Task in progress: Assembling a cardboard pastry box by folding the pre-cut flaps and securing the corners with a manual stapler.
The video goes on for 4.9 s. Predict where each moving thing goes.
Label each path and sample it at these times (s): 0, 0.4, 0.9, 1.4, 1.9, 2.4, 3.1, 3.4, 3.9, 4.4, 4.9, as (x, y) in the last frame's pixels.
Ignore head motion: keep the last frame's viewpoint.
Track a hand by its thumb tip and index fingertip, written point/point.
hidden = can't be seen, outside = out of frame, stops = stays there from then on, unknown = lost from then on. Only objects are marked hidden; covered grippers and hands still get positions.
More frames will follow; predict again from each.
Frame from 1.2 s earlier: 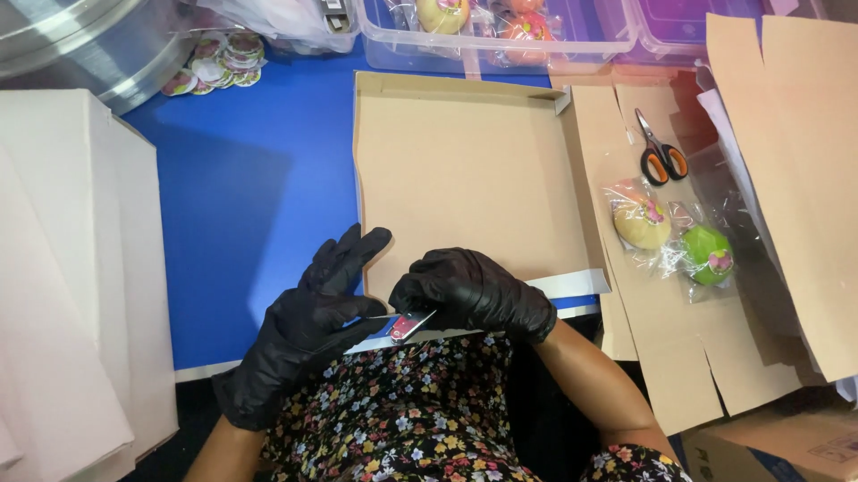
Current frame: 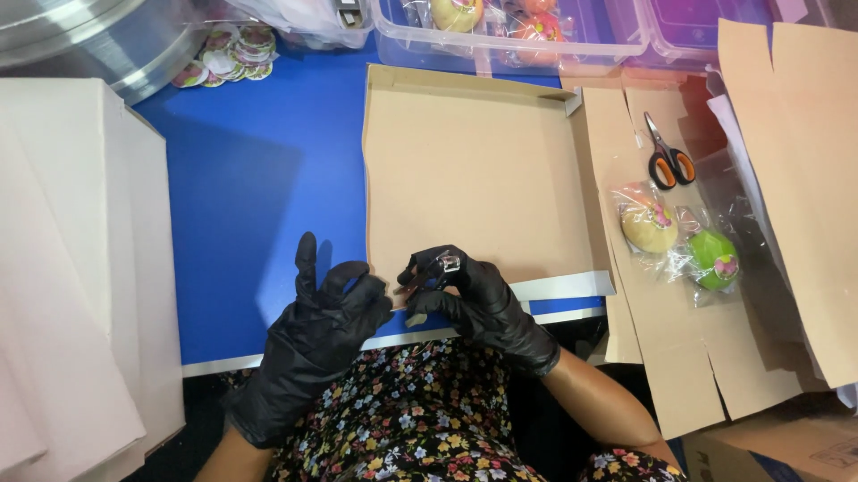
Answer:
shallow cardboard pastry box: (479, 191) (476, 191) (476, 192) (478, 194) (473, 208) (481, 193) stops
small metal stapler: (440, 272) (431, 283) (427, 290) (424, 290) (443, 274) (434, 273) (424, 270) (423, 276) (423, 281) (423, 285) (419, 290)
left hand: (363, 303)/(393, 300) (361, 297)/(390, 299) (381, 310)/(393, 302) (388, 312)/(362, 275) (382, 335)/(381, 306) (373, 312)/(376, 292) (387, 313)/(388, 292) (384, 318)/(384, 293) (381, 317)/(386, 303) (379, 311)/(379, 277) (380, 315)/(386, 289)
right hand: (414, 297)/(411, 269) (416, 308)/(407, 284) (393, 318)/(403, 303) (395, 316)/(400, 294) (424, 299)/(412, 273) (410, 301)/(406, 287) (405, 298)/(401, 277) (403, 304)/(402, 285) (400, 311)/(398, 275) (399, 321)/(397, 286) (379, 317)/(388, 300)

